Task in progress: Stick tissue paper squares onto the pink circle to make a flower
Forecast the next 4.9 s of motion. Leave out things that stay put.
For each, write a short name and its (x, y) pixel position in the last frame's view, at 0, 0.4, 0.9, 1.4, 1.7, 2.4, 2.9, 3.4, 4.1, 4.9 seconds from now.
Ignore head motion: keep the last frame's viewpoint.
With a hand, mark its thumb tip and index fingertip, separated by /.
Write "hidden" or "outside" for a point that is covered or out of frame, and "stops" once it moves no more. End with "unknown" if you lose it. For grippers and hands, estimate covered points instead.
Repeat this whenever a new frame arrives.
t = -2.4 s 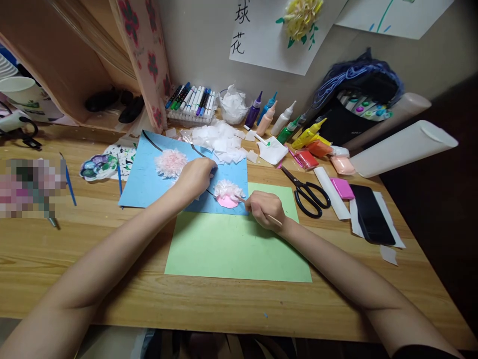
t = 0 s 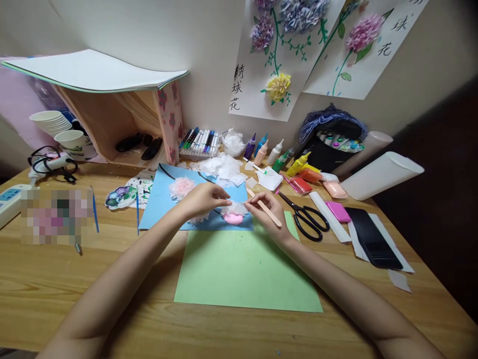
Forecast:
peach clay sculpting tool: (264, 207) (265, 220) (258, 226) (254, 219) (242, 200) (263, 176) (237, 183) (250, 180) (252, 189) (256, 204)
white tissue paper square: (238, 202) (236, 213) (235, 216) (233, 213) hidden hidden hidden hidden hidden hidden
white tissue paper square: hidden hidden hidden hidden hidden hidden (225, 176) (225, 175) (227, 185) (223, 224)
left hand: (231, 203)/(230, 201) (233, 215)/(229, 220) (231, 209)/(226, 211) (212, 206)/(213, 206) (211, 204)/(213, 206) (214, 196)/(211, 199) (200, 174)/(201, 180) (213, 178)/(213, 175) (231, 183)/(227, 190) (224, 221)/(224, 222)
right hand: (247, 205)/(253, 203) (258, 211)/(252, 219) (252, 216)/(247, 231) (247, 208)/(246, 225) (232, 189)/(238, 209) (257, 175)/(253, 185) (227, 182)/(227, 180) (236, 178)/(236, 177) (233, 184)/(234, 186) (239, 203)/(243, 220)

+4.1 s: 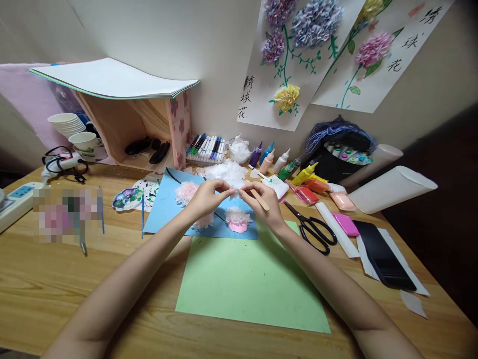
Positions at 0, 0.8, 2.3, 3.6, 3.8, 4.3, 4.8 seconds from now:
peach clay sculpting tool: (258, 197) (262, 213) (256, 216) (251, 210) (254, 222) (282, 225) (281, 231)
white tissue paper square: (235, 192) (228, 232) (235, 218) (233, 214) (233, 214) hidden hidden
left hand: (238, 191)/(233, 197) (229, 228)/(229, 230) (230, 216)/(229, 217) (220, 211)/(223, 210) (220, 212)/(223, 210) (235, 219)/(224, 218) (249, 228)/(246, 228)
right hand: (240, 191)/(240, 193) (246, 212)/(249, 229) (241, 211)/(246, 226) (243, 201)/(247, 221) (243, 213)/(248, 234) (278, 211)/(268, 228) (278, 219)/(268, 234)

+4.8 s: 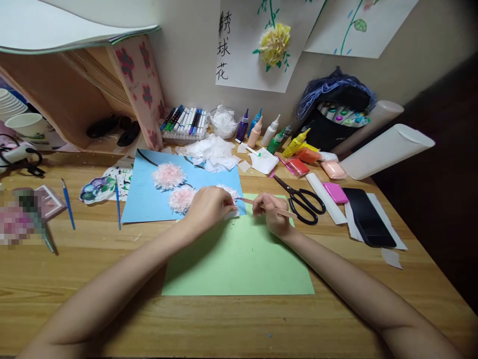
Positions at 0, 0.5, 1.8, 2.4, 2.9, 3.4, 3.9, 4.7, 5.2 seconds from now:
peach clay sculpting tool: (266, 207) (260, 212) (238, 175) (254, 163) (237, 165) (250, 166) (247, 169) (237, 192) (242, 190)
white tissue paper square: hidden hidden hidden hidden hidden (234, 162) (220, 167) (214, 215) (219, 201)
left hand: (234, 207)/(231, 208) (228, 187)/(226, 184) (208, 192)/(214, 182) (207, 192)/(214, 185) (206, 193)/(213, 187) (207, 185)/(212, 177) (216, 171)/(215, 177) (212, 211)/(210, 212) (211, 195)/(211, 199)
right hand: (263, 196)/(254, 212) (253, 201)/(248, 217) (226, 169)/(232, 185) (238, 160)/(240, 166) (231, 162)/(230, 163) (238, 164)/(241, 163) (230, 171)/(236, 165) (220, 195)/(229, 208) (223, 189)/(233, 205)

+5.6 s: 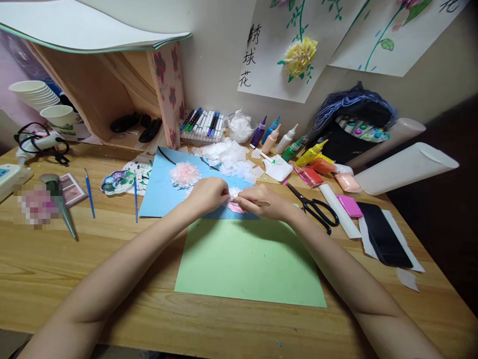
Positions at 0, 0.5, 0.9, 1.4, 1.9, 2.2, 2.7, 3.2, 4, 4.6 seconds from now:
peach clay sculpting tool: (252, 201) (250, 198) (247, 181) (262, 176) (269, 181) (272, 178) (254, 195) (252, 197) (254, 198) (249, 193)
white tissue paper square: hidden hidden hidden (248, 174) (241, 194) (231, 205) (233, 203) (232, 199) (235, 194) (232, 192)
left hand: (228, 196)/(226, 199) (229, 195)/(225, 198) (227, 195)/(224, 199) (227, 193)/(223, 199) (237, 188)/(238, 180) (231, 200)/(230, 203) (224, 203)/(225, 205) (224, 202)/(228, 204) (229, 195)/(229, 199) (227, 192)/(226, 196)
right hand: (235, 200)/(245, 213) (235, 195)/(246, 210) (232, 175)/(237, 194) (252, 182)/(255, 176) (248, 188)/(252, 184) (250, 176)/(253, 189) (237, 193)/(248, 210) (236, 195)/(248, 212) (236, 195)/(248, 212) (234, 188)/(244, 206)

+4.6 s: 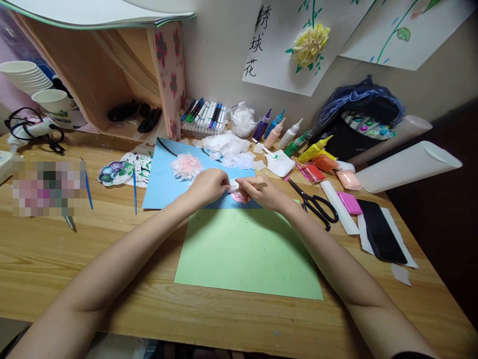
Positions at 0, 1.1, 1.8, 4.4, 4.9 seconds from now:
peach clay sculpting tool: (252, 187) (258, 190) (252, 176) hidden hidden
white tissue paper square: hidden hidden hidden (235, 149) (254, 188)
left hand: (228, 186)/(227, 190) (226, 186)/(227, 189) (223, 185)/(223, 192) (231, 153)/(229, 148) (249, 187)/(247, 181)
right hand: (236, 181)/(245, 200) (240, 186)/(251, 205) (239, 168)/(245, 188) unknown

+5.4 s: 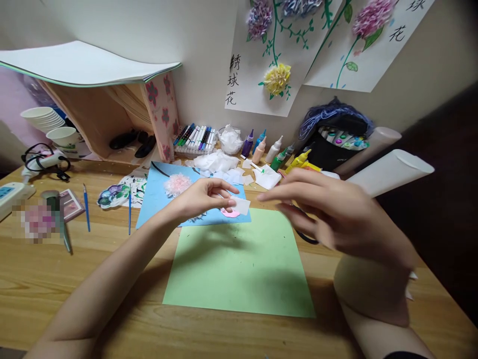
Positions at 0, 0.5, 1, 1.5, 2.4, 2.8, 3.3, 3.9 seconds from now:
peach clay sculpting tool: hidden (261, 189) (255, 198) (247, 214) (245, 219) (244, 216) (241, 200) (243, 192)
white tissue paper square: (240, 205) (239, 198) (219, 220) (219, 225) (225, 209) (226, 205) (224, 202) (224, 202)
left hand: (237, 204)/(238, 195) (239, 199)/(238, 192) (220, 217)/(217, 219) (219, 223)/(218, 224) (222, 207)/(221, 210) (221, 201)/(217, 202) (208, 199)/(213, 201) (207, 199)/(213, 202)

